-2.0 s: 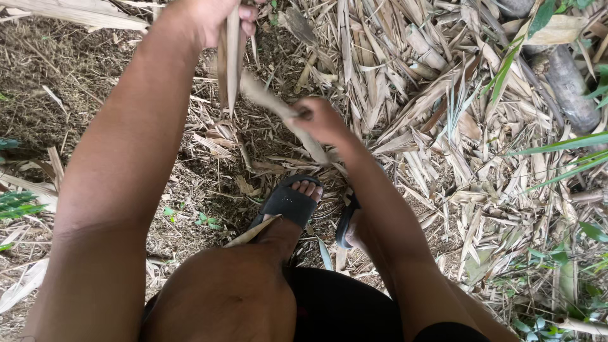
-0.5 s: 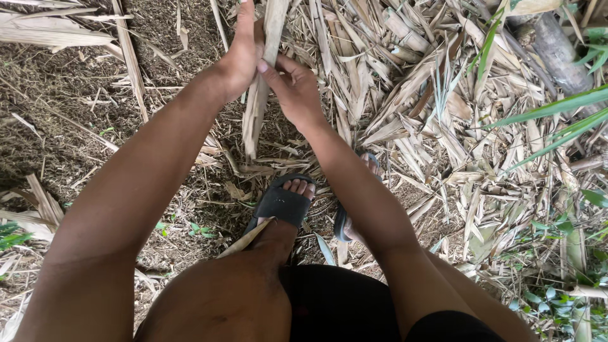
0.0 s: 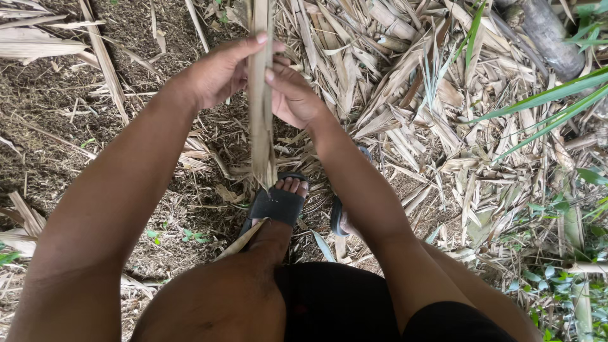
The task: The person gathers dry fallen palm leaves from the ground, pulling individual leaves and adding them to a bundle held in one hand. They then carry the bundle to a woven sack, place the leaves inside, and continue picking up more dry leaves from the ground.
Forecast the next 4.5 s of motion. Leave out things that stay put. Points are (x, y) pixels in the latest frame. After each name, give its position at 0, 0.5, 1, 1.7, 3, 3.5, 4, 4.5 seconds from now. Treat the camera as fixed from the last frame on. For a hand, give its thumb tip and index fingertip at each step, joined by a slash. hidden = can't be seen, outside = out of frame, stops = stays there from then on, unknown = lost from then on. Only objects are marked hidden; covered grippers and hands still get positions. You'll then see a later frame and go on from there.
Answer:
bundle of dry leaves: (260, 66) (209, 63) (224, 63) (262, 62) (254, 68) (241, 68) (207, 55) (221, 57)
left hand: (265, 31)/(287, 50) (221, 22)/(217, 28) (244, 25)/(237, 31) (282, 35)/(279, 45) (275, 25)/(265, 34) (242, 14)/(249, 21) outside (247, 14)/(239, 25)
right hand: (265, 71)/(246, 68) (287, 57)/(292, 42) (300, 44)/(307, 30) (372, 70)/(392, 72) (271, 75)/(264, 67) (271, 106)/(263, 98) (333, 81)/(342, 74) (329, 91)/(331, 88)

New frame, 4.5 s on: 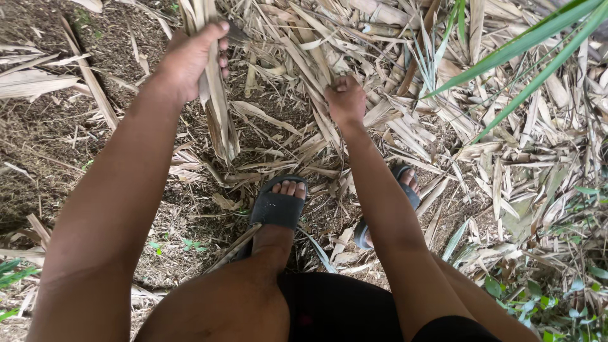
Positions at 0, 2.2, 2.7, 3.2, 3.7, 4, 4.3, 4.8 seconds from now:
bundle of dry leaves: (211, 71) (368, 84) (369, 80) (336, 48) (261, 64) (257, 83) (230, 82) (203, 83)
right hand: (330, 90)/(332, 87) (361, 100)/(353, 104) (366, 89)/(361, 82) (331, 65)/(325, 59) (268, 65)/(262, 59) (261, 79)/(252, 80) (238, 94)/(237, 71) (325, 69)/(339, 45)

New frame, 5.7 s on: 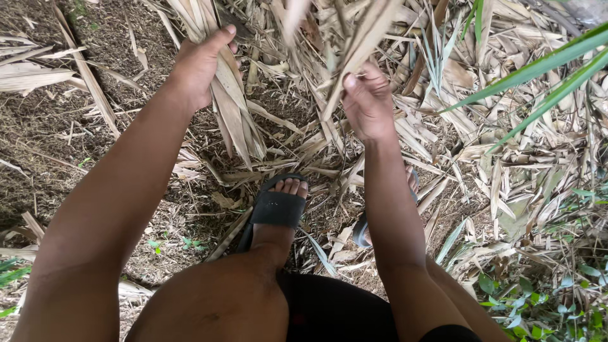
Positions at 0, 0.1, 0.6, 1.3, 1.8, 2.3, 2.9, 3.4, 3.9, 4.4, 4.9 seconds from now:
bundle of dry leaves: (221, 71) (222, 71) (212, 82) (217, 88) (218, 88) (233, 91) (266, 85) (229, 90) (218, 91) (227, 89) (253, 78)
folded tan leaves: (361, 48) (352, 48) (277, 60) (268, 69) (268, 69) (268, 69) (268, 69) (268, 69) (268, 69) hidden hidden
narrow pale dry leaf: hidden hidden hidden hidden hidden (380, 80) (278, 98) hidden hidden hidden hidden
orange-brown dry leaf: hidden hidden hidden hidden hidden (368, 99) (349, 134) (349, 134) (349, 134) (349, 134) hidden
curved dry leaves: hidden hidden hidden hidden hidden hidden hidden hidden hidden (305, 47) (280, 84)
left hand: (233, 30)/(237, 56) (231, 30)/(235, 54) (224, 41)/(224, 52) (229, 44)/(227, 50) (232, 48)/(228, 54) (251, 47)/(249, 58) (296, 67)/(284, 52) (240, 39)/(233, 43) (235, 48)/(228, 51) (246, 51)/(239, 42) (281, 83)/(277, 57)
right hand: (346, 79)/(345, 66) (339, 80)/(336, 69) (284, 100)/(285, 85) (376, 109)/(393, 111) (390, 127)/(400, 115) (377, 86)/(375, 83) (283, 80)/(277, 72) (375, 71)/(374, 68) (412, 104)/(422, 88) (355, 61)/(347, 58) (287, 53)/(286, 42)

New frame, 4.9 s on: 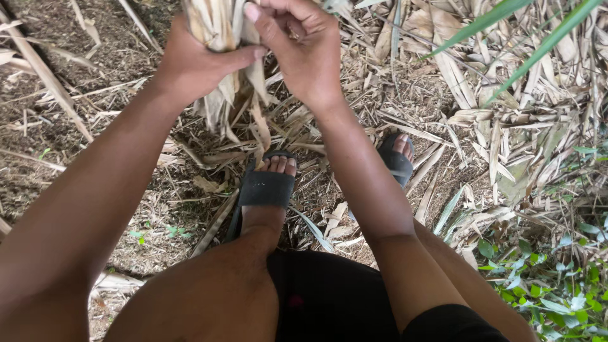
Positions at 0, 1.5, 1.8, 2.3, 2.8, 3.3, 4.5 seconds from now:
bundle of dry leaves: (223, 48) (217, 56) (207, 60) (203, 46) (195, 47) (198, 35) (142, 13)
flat beige dry leaf: hidden (312, 14) (250, 37) hidden hidden hidden hidden
left hand: (257, 51)/(249, 21) (247, 47)/(230, 22) outside (218, 2)/outside (215, 17)/(204, 8) (218, 15)/(209, 4) outside
right hand: (257, 13)/(254, 0) (327, 7)/outside (262, 48)/(260, 23) (375, 25)/(374, 17) (411, 47)/(419, 41) (405, 56)/(409, 51) (394, 26)/(404, 18)

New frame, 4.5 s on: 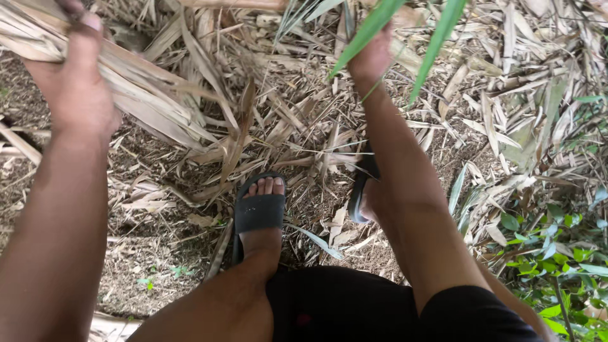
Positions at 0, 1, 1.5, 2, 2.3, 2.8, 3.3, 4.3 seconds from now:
bundle of dry leaves: (114, 76) (164, 102) (171, 101) (157, 108) (173, 107) (180, 107) (162, 118) hidden
long brownish dry leaves: (394, 19) (216, 77) (235, 71) hidden hidden hidden hidden hidden
gray-beige dry leaf: hidden hidden hidden (229, 42) (242, 49) hidden hidden hidden
left hand: (93, 29)/(53, 8) (184, 64)/(171, 43) (157, 42)/(153, 44) (117, 37)/(127, 51) (144, 41)/(154, 53) (151, 40)/(154, 51) (127, 47)/(140, 61) unknown
right hand: (356, 25)/(363, 16) outside/(228, 20) outside/(252, 14) (242, 62)/(244, 62) (228, 29)/(218, 15) (214, 51)/(206, 35) (229, 47)/(226, 31) (196, 57)/(194, 42)

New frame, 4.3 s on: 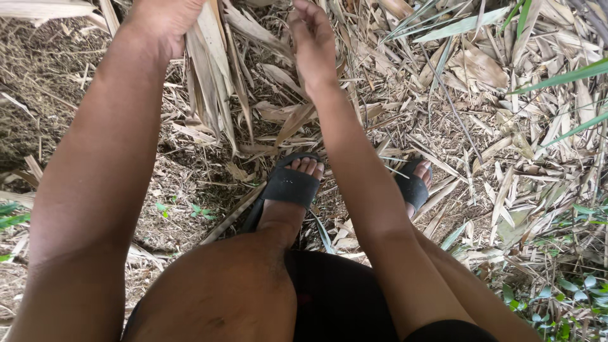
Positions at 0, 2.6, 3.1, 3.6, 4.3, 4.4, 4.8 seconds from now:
bundle of dry leaves: hidden (193, 38) (164, 56) (195, 47) (212, 30) (221, 27) (222, 38)
handful of tan and pale green leaves: hidden hidden hidden outside outside (321, 3) (306, 16)

